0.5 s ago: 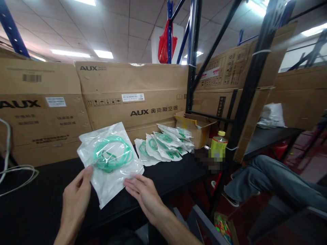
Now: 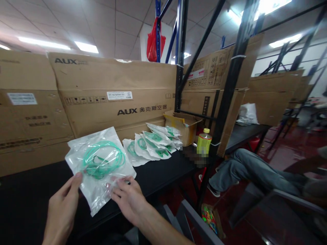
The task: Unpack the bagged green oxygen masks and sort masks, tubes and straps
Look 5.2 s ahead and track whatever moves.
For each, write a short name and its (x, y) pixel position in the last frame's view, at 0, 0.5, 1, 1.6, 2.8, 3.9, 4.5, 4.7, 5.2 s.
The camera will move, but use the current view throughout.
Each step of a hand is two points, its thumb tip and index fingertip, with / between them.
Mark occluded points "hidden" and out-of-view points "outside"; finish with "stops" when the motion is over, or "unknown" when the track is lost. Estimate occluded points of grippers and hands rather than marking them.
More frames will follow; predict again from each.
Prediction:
white and clear plastic mask bag: (100, 168) (110, 172) (113, 177) (110, 178) (101, 164) (106, 157) stops
translucent green oxygen mask: (98, 166) (110, 169) (113, 180) (111, 186) (153, 180) (135, 198) (106, 194) (105, 193) (105, 189)
coiled green oxygen tube: (104, 159) (113, 164) (114, 173) (111, 179) (152, 174) (133, 189) (109, 187) (108, 186) (99, 190)
green elastic strap: hidden hidden hidden hidden (156, 188) (139, 206) (110, 200) (109, 199) (109, 196)
small metal nose clip: hidden hidden hidden hidden (150, 186) (133, 207) (100, 202) (98, 200) hidden
right hand: (117, 183)/(123, 179) (112, 193)/(119, 176) (111, 192)/(116, 182) (112, 184)/(114, 180) (158, 178)/(162, 176) (140, 189)/(145, 188) (109, 189)/(117, 184) (109, 185)/(116, 175) (97, 198)/(101, 181)

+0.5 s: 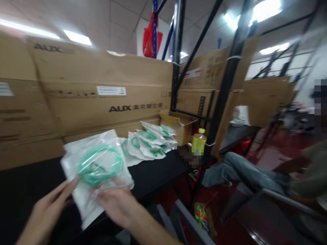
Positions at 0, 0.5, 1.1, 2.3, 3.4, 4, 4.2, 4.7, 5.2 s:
white and clear plastic mask bag: (97, 174) (102, 179) (98, 179) (90, 164) (96, 157) stops
translucent green oxygen mask: (97, 171) (100, 182) (98, 189) (146, 183) (125, 202) (92, 199) (91, 197) (92, 192) (104, 181)
coiled green oxygen tube: (101, 165) (102, 175) (99, 182) (145, 176) (123, 192) (97, 190) (96, 189) (84, 193) (80, 191)
green elastic strap: hidden hidden hidden (148, 191) (129, 212) (96, 205) (95, 203) (95, 200) (98, 196)
small metal nose clip: hidden hidden hidden (142, 188) (122, 212) (85, 207) (83, 205) hidden hidden
right hand: (98, 197)/(108, 178) (97, 197)/(104, 184) (99, 187)/(102, 183) (151, 180)/(155, 178) (131, 193)/(137, 190) (96, 193)/(105, 187) (97, 187)/(106, 176) (81, 204)/(87, 184) (100, 182)/(97, 184)

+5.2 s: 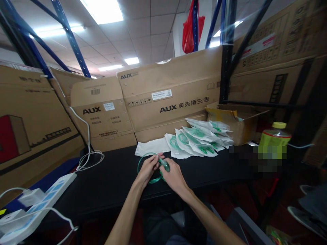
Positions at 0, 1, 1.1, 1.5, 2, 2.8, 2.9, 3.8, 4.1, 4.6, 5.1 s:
translucent green oxygen mask: (163, 165) (165, 170) (166, 170) (165, 168) (189, 174) (201, 172) (200, 173) (199, 173) (189, 179) (181, 185) (182, 193)
coiled green oxygen tube: (150, 168) (150, 170) (151, 170) (151, 169) (150, 178) (153, 184) (153, 184) (123, 155) stops
green elastic strap: (161, 174) (163, 177) (164, 177) (170, 180) (178, 184) (192, 187) (192, 187) (191, 188) (181, 193) (179, 203) (176, 196)
left hand: (160, 156)/(162, 154) (163, 160)/(162, 160) (163, 160)/(162, 160) (160, 158)/(159, 160) (158, 157)/(159, 162) (147, 176)/(147, 174) (146, 176)/(146, 174) (117, 153)/(113, 152) (153, 166)/(155, 168) (179, 188)/(180, 191) (177, 198)/(179, 211)
right hand: (162, 165)/(160, 166) (164, 164)/(162, 169) (164, 164)/(162, 169) (164, 168)/(162, 168) (185, 164)/(183, 168) (200, 162)/(196, 164) (200, 163)/(196, 164) (197, 163)/(192, 166) (191, 171)/(184, 170) (184, 181)/(178, 172) (179, 190)/(174, 183)

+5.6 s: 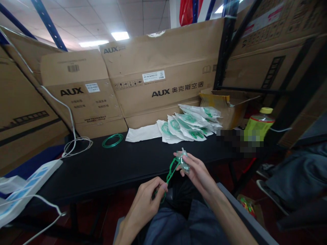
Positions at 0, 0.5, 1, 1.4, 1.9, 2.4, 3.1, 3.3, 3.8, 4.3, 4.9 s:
translucent green oxygen mask: (182, 162) (177, 166) (172, 178) (169, 184) (174, 182) (178, 180) (172, 186) (175, 183) (179, 178) (178, 177) (174, 169)
green elastic strap: (169, 176) (166, 171) (158, 187) (156, 197) (162, 194) (162, 206) (159, 207) (159, 221) (74, 162) (71, 173) (83, 172)
left hand: (166, 184)/(165, 196) (164, 178)/(163, 184) (163, 181)/(162, 175) (164, 181)/(163, 185) (165, 185)/(166, 197) (166, 190)/(161, 206) (168, 187)/(167, 200) (167, 196)/(162, 213) (69, 145)/(71, 152) (74, 162)/(70, 168) (105, 153)/(103, 149)
right hand: (182, 156)/(177, 154) (178, 162)/(172, 155) (170, 179)/(165, 167) (167, 184)/(161, 173) (167, 181)/(163, 174) (170, 177)/(167, 171) (166, 185)/(161, 179) (168, 179)/(164, 175) (172, 173)/(167, 170) (172, 170)/(167, 167) (176, 161)/(171, 157)

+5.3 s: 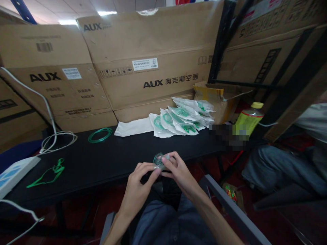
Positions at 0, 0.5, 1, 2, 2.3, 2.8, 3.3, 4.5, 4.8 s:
translucent green oxygen mask: (161, 162) (160, 172) (157, 175) (155, 148) (155, 149) (154, 148) (155, 149) (155, 153) (153, 152)
small metal nose clip: (156, 167) (151, 168) (149, 169) (150, 144) (150, 144) (149, 144) (149, 145) (149, 151) (144, 150)
left hand: (160, 171)/(162, 172) (148, 166)/(154, 170) (148, 171)/(152, 169) (148, 148)/(149, 148) (150, 149)/(151, 150) (150, 148)/(151, 149) (150, 148)/(151, 149) (151, 156)/(151, 148) (146, 154)/(148, 146)
right hand: (163, 159)/(165, 158) (152, 178)/(149, 165) (151, 174)/(145, 169) (154, 147)/(149, 142) (153, 147)/(147, 144) (153, 146)/(147, 143) (153, 147)/(148, 145) (152, 146)/(150, 150) (149, 152)/(149, 149)

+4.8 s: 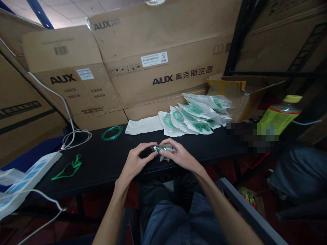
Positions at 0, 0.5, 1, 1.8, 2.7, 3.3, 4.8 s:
translucent green oxygen mask: (163, 151) (162, 151) (162, 152) (161, 153) (127, 141) (128, 143) (130, 140)
small metal nose clip: (155, 149) (154, 150) (153, 150) (131, 152) (96, 161) stops
left hand: (157, 153)/(158, 144) (156, 155)/(157, 147) (155, 154)/(157, 147) (130, 156)/(127, 155) (116, 141)/(120, 138) (119, 142)/(122, 137) unknown
right hand: (160, 152)/(159, 148) (159, 156)/(160, 149) (159, 153)/(160, 150) (159, 151)/(159, 151) (128, 144)/(125, 138) (128, 144)/(125, 136) (180, 126)/(174, 125)

